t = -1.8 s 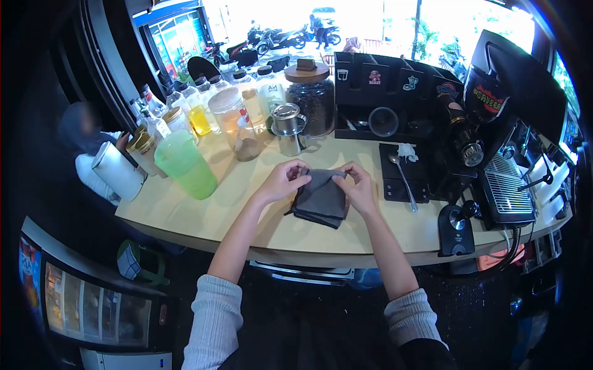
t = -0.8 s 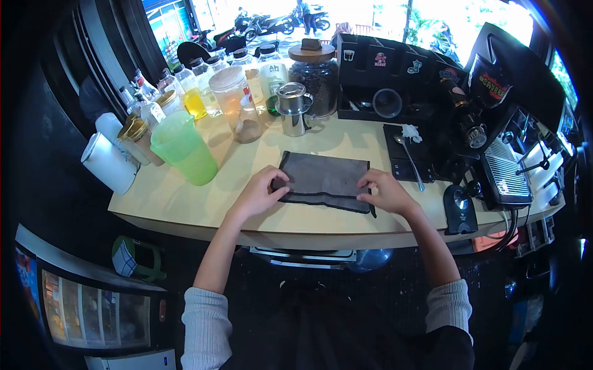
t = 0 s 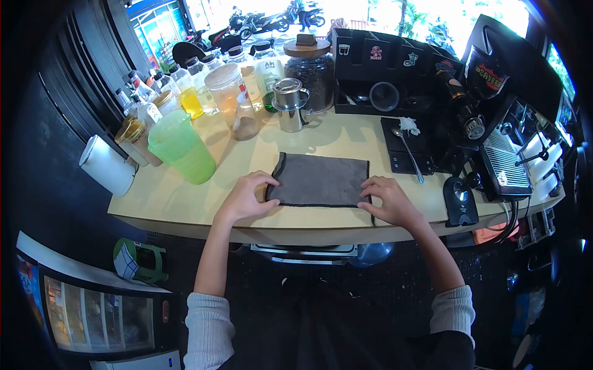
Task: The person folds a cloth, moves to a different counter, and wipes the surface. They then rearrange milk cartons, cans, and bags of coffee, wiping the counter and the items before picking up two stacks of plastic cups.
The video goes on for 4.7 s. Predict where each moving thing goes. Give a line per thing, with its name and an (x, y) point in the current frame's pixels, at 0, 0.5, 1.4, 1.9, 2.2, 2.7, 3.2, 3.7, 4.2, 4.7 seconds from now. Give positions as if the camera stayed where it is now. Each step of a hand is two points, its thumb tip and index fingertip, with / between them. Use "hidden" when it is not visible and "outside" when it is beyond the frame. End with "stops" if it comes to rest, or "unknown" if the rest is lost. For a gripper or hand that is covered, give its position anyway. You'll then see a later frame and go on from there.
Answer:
gray cloth with black trim: (320, 180) (318, 181) (316, 179) (316, 175) (316, 172) (328, 188) (327, 189) (326, 184) (344, 196) (340, 255)
left hand: (276, 195)/(276, 186) (288, 162)/(280, 153) (279, 146)/(274, 142) (279, 147)/(275, 149) (270, 138)/(267, 139) (307, 171)/(305, 163) (323, 160)/(317, 154) (307, 143)/(298, 140) (313, 177)/(319, 171) (326, 239)/(336, 229)
right hand: (365, 204)/(367, 197) (354, 171)/(355, 164) (355, 171)/(356, 164) (360, 167)/(363, 163) (369, 160)/(371, 157) (353, 149)/(364, 127) (338, 172)/(333, 143) (348, 182)/(347, 155) (363, 198)/(355, 173) (363, 274)/(376, 245)

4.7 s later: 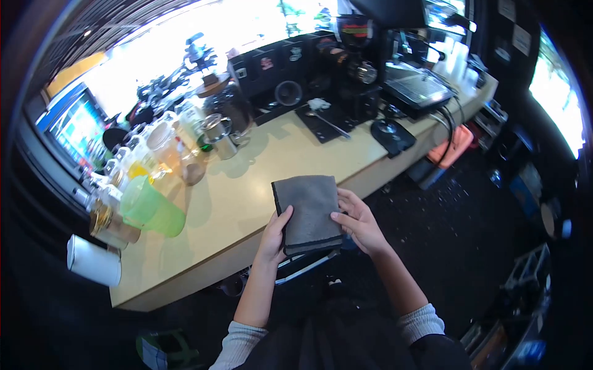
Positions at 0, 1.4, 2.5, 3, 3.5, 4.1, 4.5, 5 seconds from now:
gray cloth with black trim: (308, 214) outside hidden (514, 367) (517, 361) hidden hidden hidden
left hand: (290, 207)/(296, 199) outside/(501, 369) unknown
right hand: (332, 214)/(330, 190) outside unknown

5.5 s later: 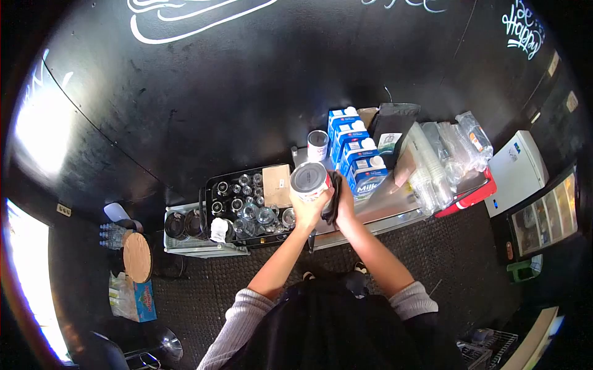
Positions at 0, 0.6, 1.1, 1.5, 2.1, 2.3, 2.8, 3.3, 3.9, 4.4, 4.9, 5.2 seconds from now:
gray cloth with black trim: (333, 199) (335, 213) (323, 202) (332, 196) (322, 231) (328, 214) (314, 212) (318, 192) (313, 183) (310, 173) (296, 181) (308, 195)
tin can with white and red label: (310, 182) (306, 187) (318, 205) (320, 205) (312, 202) (300, 201) (289, 192) (271, 165) stops
left hand: (328, 189)/(312, 173) (324, 194)/(305, 174) (336, 217)/(319, 186) (332, 214)/(315, 186) (325, 215)/(308, 186) (317, 211)/(298, 188) (304, 198)/(284, 181) (279, 168)/(263, 157) (284, 167)/(264, 157) (303, 165)/(299, 158) (291, 169)/(288, 163) (300, 184)/(296, 185)
right hand: (338, 174)/(325, 171) (339, 195)/(340, 193) (321, 183)/(320, 177) (339, 178)/(333, 173) (325, 197)/(314, 197) (327, 193)/(326, 191) (311, 195)/(306, 195) (319, 175)/(315, 177) (322, 167)/(312, 169) (324, 159)/(310, 161) (311, 192)/(306, 173) (331, 175)/(325, 169)

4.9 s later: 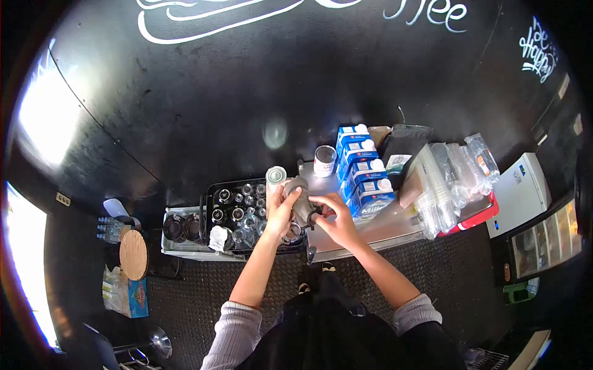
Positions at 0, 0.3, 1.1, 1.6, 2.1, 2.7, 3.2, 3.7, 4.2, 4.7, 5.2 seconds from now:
gray cloth with black trim: (301, 202) (313, 218) (346, 233) (338, 206) (357, 173) (312, 171) (300, 200) (303, 211) (318, 239) (317, 235) (296, 206)
tin can with white and red label: (324, 161) (324, 161) (324, 161) (324, 161) (325, 159) hidden hidden hidden (308, 194) (302, 196) (307, 219)
left hand: (297, 189)/(294, 181) (305, 205)/(301, 206) (328, 200)/(326, 195) (312, 182)/(308, 173) (334, 164)/(316, 154) (321, 187)/(312, 175) (293, 195)/(298, 184) (312, 220)/(304, 190) (332, 208)/(304, 183) (325, 211)/(301, 187) (328, 228)/(313, 198)
right hand: (316, 215)/(313, 195) (338, 200)/(332, 193) (359, 210)/(350, 202) (348, 190)/(339, 184) (368, 166)/(361, 168) (307, 190)/(305, 165) (302, 208)/(306, 180) (312, 227)/(308, 199) (336, 194)/(316, 192) (331, 211)/(320, 202) (308, 203)/(300, 193)

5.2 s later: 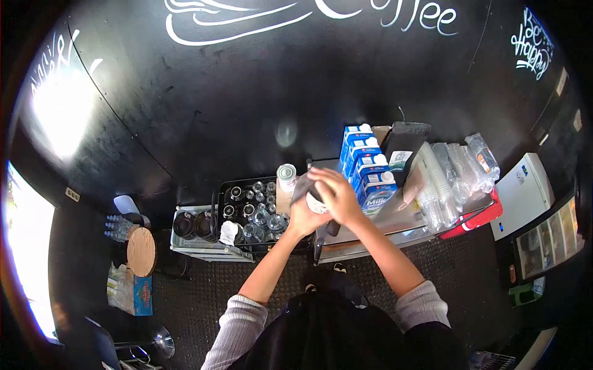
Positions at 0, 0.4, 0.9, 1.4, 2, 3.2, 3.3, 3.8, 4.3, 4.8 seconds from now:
gray cloth with black trim: (307, 188) (312, 185) (322, 229) (329, 208) (329, 186) (331, 201) (338, 200) (367, 206) (463, 205) (485, 216)
tin can with white and red label: (317, 202) (317, 199) (318, 190) (298, 186) (281, 191) stops
left hand: (336, 209)/(322, 182) (334, 207)/(321, 178) (333, 198)/(312, 176) (313, 192)/(292, 177) (291, 195)/(273, 186) (329, 177)/(331, 176) (333, 174)/(331, 173) (353, 155)/(352, 152) (444, 171)/(440, 171) (488, 196)/(486, 193)
right hand: (318, 185)/(311, 176) (329, 178)/(320, 173) (333, 187)/(321, 189) (330, 182)/(328, 189) (337, 176)/(334, 178) (335, 191)/(335, 184) (344, 193)/(348, 188) (403, 208)/(404, 203) (488, 197)/(486, 192) (496, 195)/(493, 192)

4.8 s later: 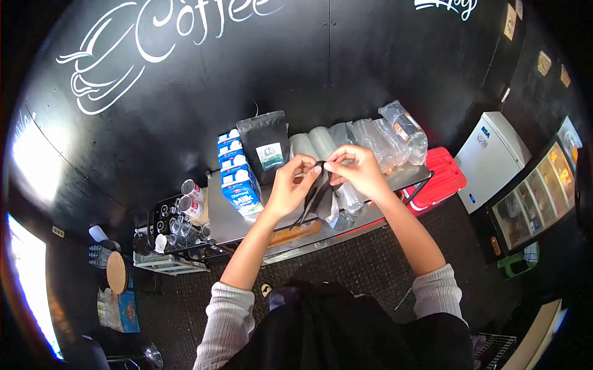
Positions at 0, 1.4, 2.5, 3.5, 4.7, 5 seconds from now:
gray cloth with black trim: (317, 197) (337, 149) (325, 173) (202, 206) (215, 174) (219, 210)
left hand: (317, 171)/(315, 168) (318, 172)/(318, 165) (303, 202)/(298, 186) (192, 204)/(192, 197) unknown
right hand: (328, 166)/(327, 163) (362, 166)/(359, 158) (325, 186)/(327, 182) (209, 201)/(213, 196) (213, 181)/(218, 168) (217, 220)/(222, 205)

